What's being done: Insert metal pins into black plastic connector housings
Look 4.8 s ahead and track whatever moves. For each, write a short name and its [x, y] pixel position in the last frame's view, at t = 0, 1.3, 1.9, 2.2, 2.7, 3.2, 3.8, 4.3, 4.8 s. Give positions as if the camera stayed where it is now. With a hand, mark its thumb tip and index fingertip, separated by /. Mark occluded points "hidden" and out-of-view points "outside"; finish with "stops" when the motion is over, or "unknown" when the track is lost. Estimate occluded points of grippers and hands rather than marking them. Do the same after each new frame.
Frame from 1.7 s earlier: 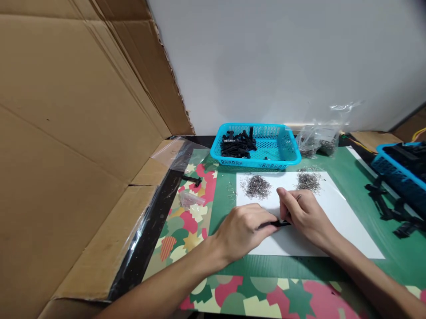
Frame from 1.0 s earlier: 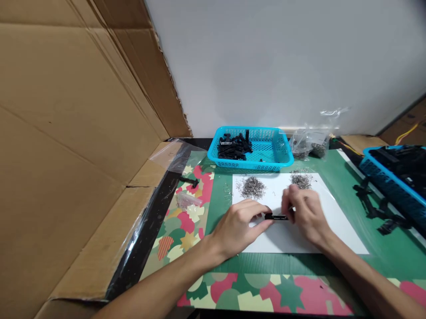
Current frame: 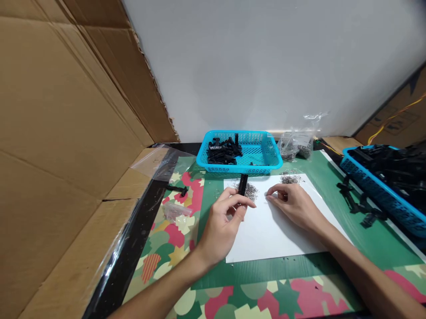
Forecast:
black plastic connector housing: [242, 187] [248, 190] [250, 194] [249, 193] [253, 196] [249, 193] [249, 193] [260, 213] [263, 215]
left hand: [245, 204]/[254, 209] [250, 208]/[260, 209] [251, 211]/[261, 214] [251, 211]/[260, 213] [264, 210]/[266, 212] [264, 213]/[262, 211] [254, 212]/[258, 213] [260, 221]/[267, 206] [266, 226]/[273, 213]
right hand: [269, 195]/[267, 199] [283, 187]/[284, 187] [283, 190]/[283, 194] [287, 179]/[288, 185] [263, 200]/[265, 207] [260, 204]/[262, 211] [258, 209]/[259, 215] [270, 196]/[274, 201] [269, 205]/[273, 211]

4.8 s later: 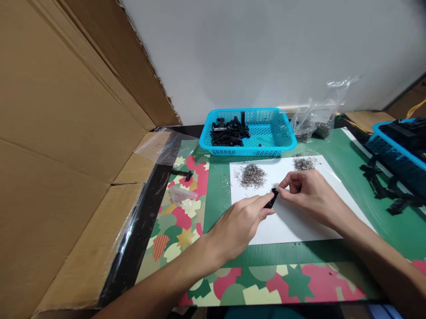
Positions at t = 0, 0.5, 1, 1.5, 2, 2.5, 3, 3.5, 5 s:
black plastic connector housing: [270, 199] [270, 198] [271, 199] [271, 199] [270, 191] [266, 186] [256, 174] [260, 176] [254, 178]
left hand: [273, 211]/[281, 197] [275, 209]/[283, 192] [275, 212]/[282, 201] [271, 211]/[279, 197] [269, 206]/[277, 187] [256, 201]/[270, 180] [256, 192]/[267, 189] [266, 193]/[272, 199] [266, 192]/[268, 200]
right hand: [277, 188]/[282, 195] [276, 186]/[281, 195] [276, 190]/[281, 198] [283, 173]/[281, 179] [275, 188]/[278, 193] [275, 186]/[275, 195] [267, 232]/[269, 229] [274, 201]/[276, 206] [267, 192]/[265, 194]

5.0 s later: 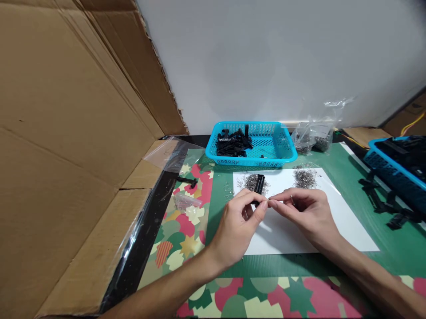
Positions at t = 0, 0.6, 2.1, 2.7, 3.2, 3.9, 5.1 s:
black plastic connector housing: [258, 187] [264, 195] [272, 213] [273, 213] [273, 212] [273, 209] [277, 220]
left hand: [269, 202]/[271, 209] [270, 213]/[271, 220] [279, 228]/[281, 215] [279, 229]/[284, 211] [274, 226]/[284, 227] [275, 218]/[280, 214] [275, 231]/[284, 213]
right hand: [270, 201]/[268, 204] [269, 214]/[269, 218] [282, 205]/[288, 211] [281, 200]/[293, 212] [280, 202]/[290, 214] [281, 190]/[285, 203] [295, 178]/[292, 208]

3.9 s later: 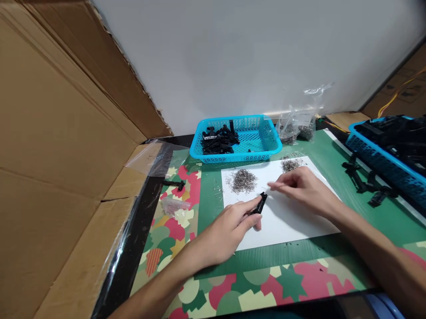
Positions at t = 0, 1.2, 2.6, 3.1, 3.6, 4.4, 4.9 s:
black plastic connector housing: [260, 204] [266, 214] [245, 182] [343, 129] [342, 159] stops
thin metal hand tool: hidden hidden [280, 195] [268, 187] [271, 191] hidden hidden
left hand: [262, 213]/[268, 208] [264, 226]/[272, 206] [244, 191]/[246, 184] [343, 138]/[341, 136] [331, 142]/[330, 141] [236, 139]/[234, 132] [233, 110]/[234, 109]
right hand: [267, 184]/[273, 196] [278, 171]/[280, 200] [291, 165]/[271, 197] [271, 158]/[267, 182] [268, 155]/[259, 171] [324, 128]/[323, 164] [285, 176]/[296, 182]

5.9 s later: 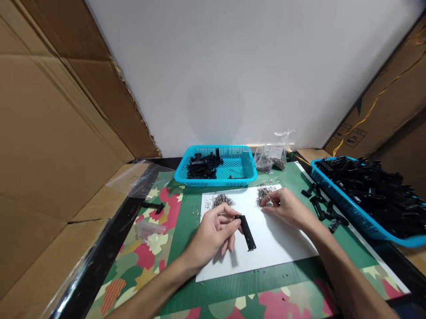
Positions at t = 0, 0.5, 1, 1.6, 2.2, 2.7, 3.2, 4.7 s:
black plastic connector housing: [247, 232] [236, 231] [241, 234] [239, 233] [230, 214] [225, 207] [222, 201] [233, 208]
left hand: [244, 218]/[237, 218] [238, 217]/[241, 217] [244, 225]/[242, 217] [243, 222]/[241, 216] [227, 205]/[230, 204] [224, 205]/[226, 203] [229, 211]/[228, 210] [236, 219]/[238, 224]
right hand: [264, 208]/[262, 210] [268, 213]/[268, 216] [264, 211]/[265, 212] [258, 206]/[259, 211] [247, 197]/[248, 198] [243, 201]/[241, 204] [246, 197]/[249, 199] [236, 221]/[241, 223]

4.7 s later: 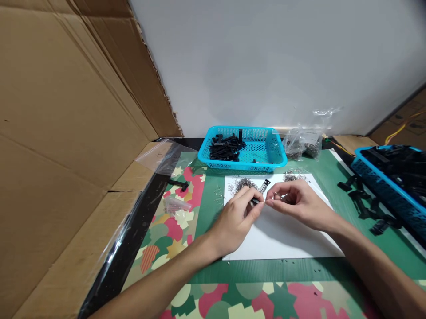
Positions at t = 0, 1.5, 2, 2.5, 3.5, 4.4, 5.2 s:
black plastic connector housing: [261, 191] [273, 210] [273, 211] [273, 211] [273, 213] [272, 213] [268, 199]
left hand: [264, 202]/[265, 207] [275, 219]/[279, 214] [275, 221]/[278, 213] [273, 220]/[278, 212] [279, 226]/[278, 212] [280, 228]/[278, 213] [271, 213]/[274, 195]
right hand: [265, 205]/[268, 207] [283, 205]/[286, 210] [279, 203]/[287, 211] [275, 206]/[285, 216] [277, 205]/[283, 209] [276, 203]/[282, 208] [275, 196]/[275, 197]

